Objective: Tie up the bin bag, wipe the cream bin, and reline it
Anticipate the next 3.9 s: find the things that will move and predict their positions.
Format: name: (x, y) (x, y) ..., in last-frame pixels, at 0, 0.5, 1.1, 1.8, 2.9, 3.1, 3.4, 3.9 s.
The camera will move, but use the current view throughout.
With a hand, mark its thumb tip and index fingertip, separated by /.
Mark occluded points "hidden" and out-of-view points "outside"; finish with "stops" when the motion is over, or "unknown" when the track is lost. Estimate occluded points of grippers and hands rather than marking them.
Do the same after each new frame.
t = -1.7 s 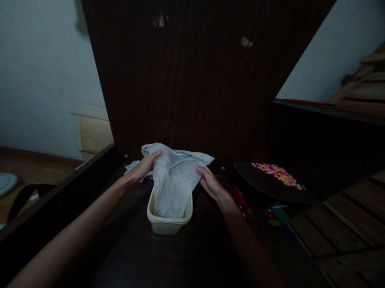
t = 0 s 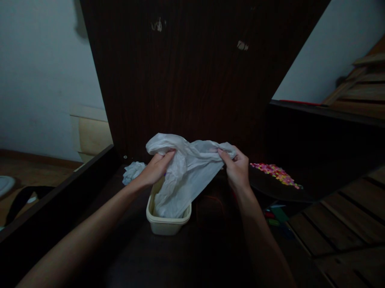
white plastic bin bag: (183, 170) (187, 166) (192, 165) (199, 165) (187, 180) (187, 181) (189, 176) (188, 190)
left hand: (176, 150)/(179, 152) (191, 139)/(181, 130) (198, 133)/(202, 137) (197, 187)/(192, 164) (200, 167)/(198, 158) (201, 173)/(199, 159) (197, 172)/(197, 160) (195, 183)/(200, 173)
right hand: (218, 149)/(219, 150) (198, 170)/(206, 137) (220, 141)/(212, 139) (216, 138)/(218, 134) (204, 172)/(207, 162) (211, 166)/(214, 160) (229, 161)/(232, 159) (194, 178)/(181, 154)

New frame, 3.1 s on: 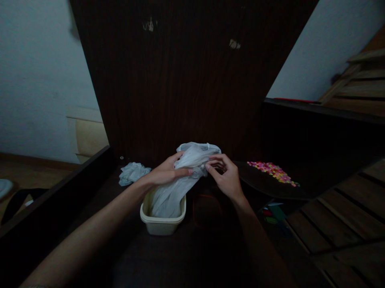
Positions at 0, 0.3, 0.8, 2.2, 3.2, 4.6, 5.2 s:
white plastic bin bag: (182, 181) (184, 176) (182, 189) (172, 202) (170, 196) (185, 211) (183, 209)
left hand: (196, 173)/(194, 158) (192, 172)/(192, 160) (189, 183)/(195, 172) (181, 178)/(181, 183) (173, 181)/(176, 184) (183, 201)/(173, 210) (171, 170)/(174, 179)
right hand: (206, 165)/(209, 159) (224, 160)/(227, 157) (190, 177)/(175, 154) (194, 173)/(179, 161) (191, 174)/(192, 180) (172, 177)/(171, 159) (174, 174)/(177, 162)

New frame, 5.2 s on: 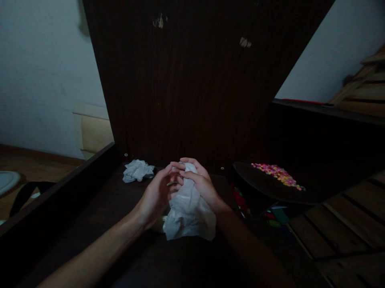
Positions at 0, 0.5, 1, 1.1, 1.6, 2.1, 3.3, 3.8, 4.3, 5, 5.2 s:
white plastic bin bag: (188, 208) (188, 195) (184, 211) (184, 211) (181, 194) (175, 190) (170, 187) (170, 188) (172, 187) (170, 189) (170, 191)
left hand: (177, 168)/(179, 178) (199, 210)/(184, 189) (204, 238)/(187, 203) (204, 243)/(196, 210) (199, 219)/(201, 207) (164, 206)/(177, 196) (167, 161)/(165, 158) (175, 162)/(178, 168) (181, 167)/(180, 165) (176, 162)/(180, 164) (184, 170)/(185, 172)
right hand: (179, 172)/(182, 161) (180, 175)/(181, 164) (182, 183)/(183, 165) (183, 179)/(182, 164) (184, 180)/(183, 161) (185, 182)/(183, 166) (173, 179)/(181, 172) (174, 187)/(181, 172) (183, 176)/(188, 167) (185, 173)/(184, 168) (183, 173)/(183, 171)

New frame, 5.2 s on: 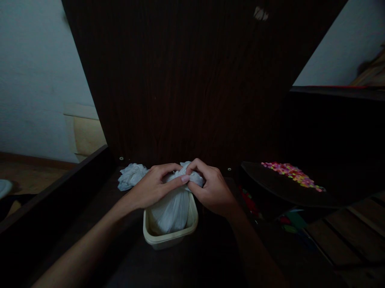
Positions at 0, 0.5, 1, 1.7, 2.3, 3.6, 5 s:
white plastic bin bag: (173, 205) (175, 208) (177, 210) (176, 212) (176, 211) stops
left hand: (189, 177)/(191, 178) (183, 183)/(188, 184) (182, 186)/(189, 183) (185, 188)/(191, 189) (183, 184)/(187, 188) (182, 182)/(182, 178) (181, 178)/(182, 185)
right hand: (188, 180)/(188, 179) (191, 184)/(186, 170) (189, 188)/(182, 174) (192, 190)/(187, 177) (194, 182)/(185, 177) (190, 183)/(184, 170) (185, 181)/(186, 168)

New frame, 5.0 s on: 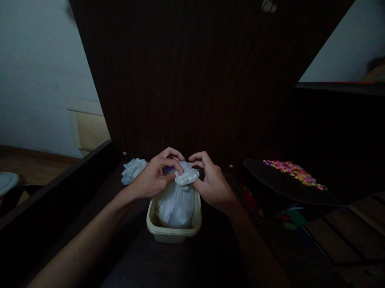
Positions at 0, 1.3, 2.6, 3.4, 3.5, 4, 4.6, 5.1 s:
left hand: (184, 172)/(184, 179) (182, 170)/(185, 177) (186, 175)/(187, 171) (190, 180)/(187, 183) (189, 186)/(186, 189) (194, 186)/(191, 176) (193, 191)/(195, 180) (185, 185)/(186, 174)
right hand: (187, 175)/(189, 162) (191, 174)/(196, 169) (199, 170)/(193, 168) (205, 161)/(204, 164) (205, 162)/(206, 163) (209, 159)/(216, 157) (215, 153)/(218, 152) (199, 175)/(187, 164)

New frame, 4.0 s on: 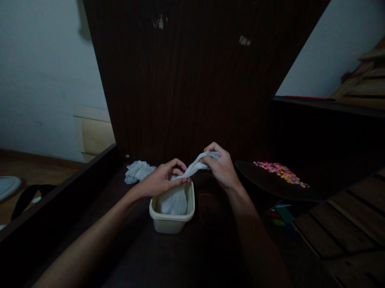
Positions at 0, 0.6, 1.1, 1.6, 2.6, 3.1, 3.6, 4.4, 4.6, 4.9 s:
white plastic bin bag: (175, 196) (176, 196) (174, 196) (174, 195) (189, 164) (208, 163) (202, 172) stops
small cream plastic bin: (171, 217) (171, 217) (171, 217) (171, 217) (172, 208) (174, 204) (174, 204) (174, 204) (173, 210) (174, 232)
left hand: (189, 181)/(187, 173) (188, 185)/(190, 177) (182, 181)/(182, 172) (171, 173)/(170, 170) (165, 233)/(165, 181) (165, 232)/(166, 183) (164, 232)/(165, 183) (167, 234)/(166, 183) (163, 243)/(166, 187) (161, 248)/(167, 195)
right hand: (201, 158)/(207, 157) (206, 154)/(209, 153) (193, 172)/(183, 163) (176, 179)/(175, 177) (206, 133)/(204, 127) (211, 146)/(208, 145) (208, 169)/(204, 163) (184, 172)/(180, 174) (179, 177)/(174, 177) (171, 182)/(173, 178)

